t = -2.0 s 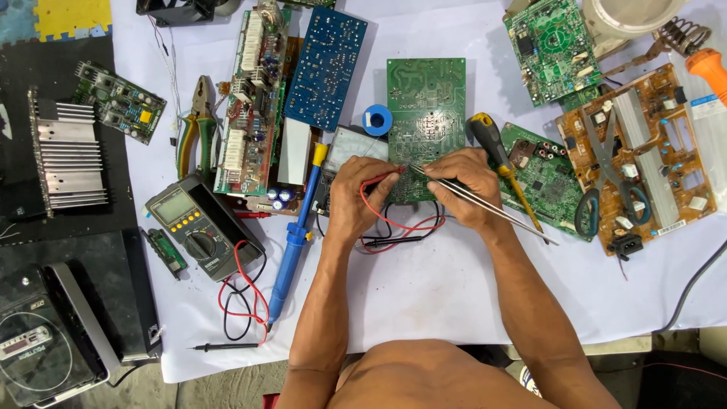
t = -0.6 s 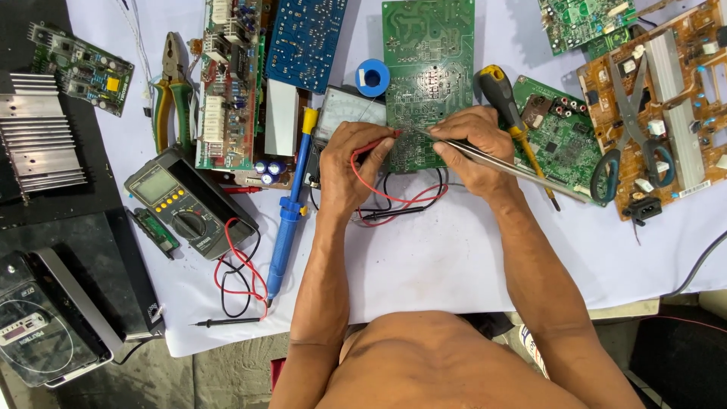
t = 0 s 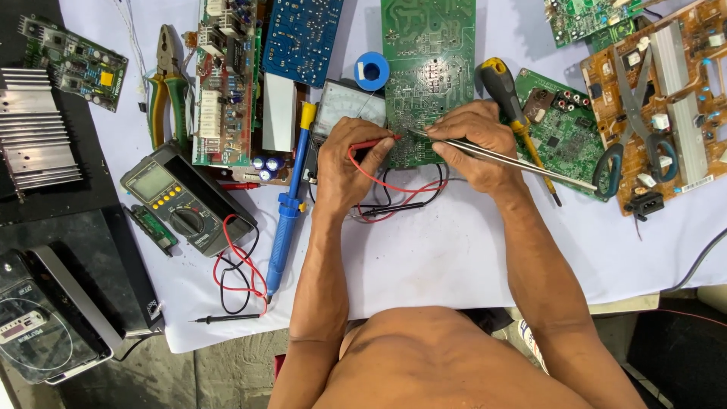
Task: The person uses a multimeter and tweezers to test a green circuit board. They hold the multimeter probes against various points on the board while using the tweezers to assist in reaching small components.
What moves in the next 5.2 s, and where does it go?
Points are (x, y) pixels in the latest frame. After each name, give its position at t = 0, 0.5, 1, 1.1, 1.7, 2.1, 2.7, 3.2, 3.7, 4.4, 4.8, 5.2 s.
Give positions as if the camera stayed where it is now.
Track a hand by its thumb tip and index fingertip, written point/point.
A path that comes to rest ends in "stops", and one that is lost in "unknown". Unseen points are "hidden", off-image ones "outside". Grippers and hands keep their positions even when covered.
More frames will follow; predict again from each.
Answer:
long metal tweezers: (501, 159) (500, 161) (501, 159) (505, 157) (483, 159) (488, 163) (487, 166) (488, 172) (496, 166) (489, 166) (502, 169) (498, 166)

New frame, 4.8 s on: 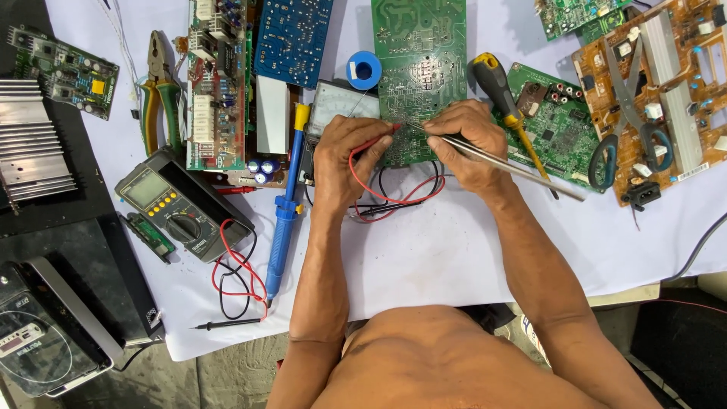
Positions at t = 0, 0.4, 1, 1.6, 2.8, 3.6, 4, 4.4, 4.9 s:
long metal tweezers: (498, 164) (494, 162) (494, 160) (496, 160) (498, 158) (493, 158) (492, 158) (499, 154) (481, 163)

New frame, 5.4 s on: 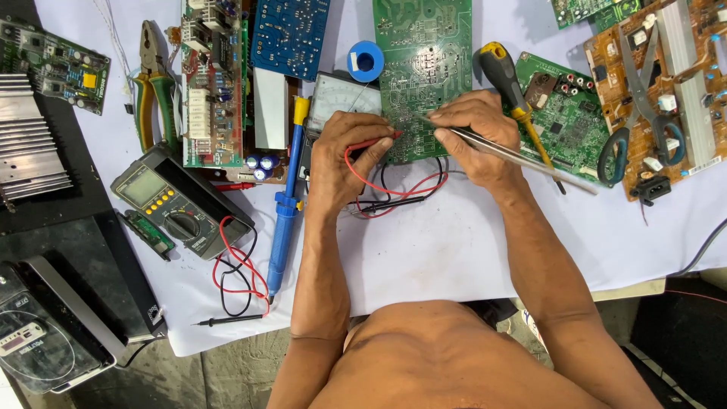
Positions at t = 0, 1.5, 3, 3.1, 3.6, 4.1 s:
red multimeter probe: (374, 141) (370, 132) (363, 136) (365, 133) (359, 136) (362, 139)
left hand: (393, 136)/(395, 127) (389, 129)/(392, 120) (381, 130)/(382, 125) (380, 129)/(382, 123) (382, 134)/(382, 130) (381, 132)/(381, 129)

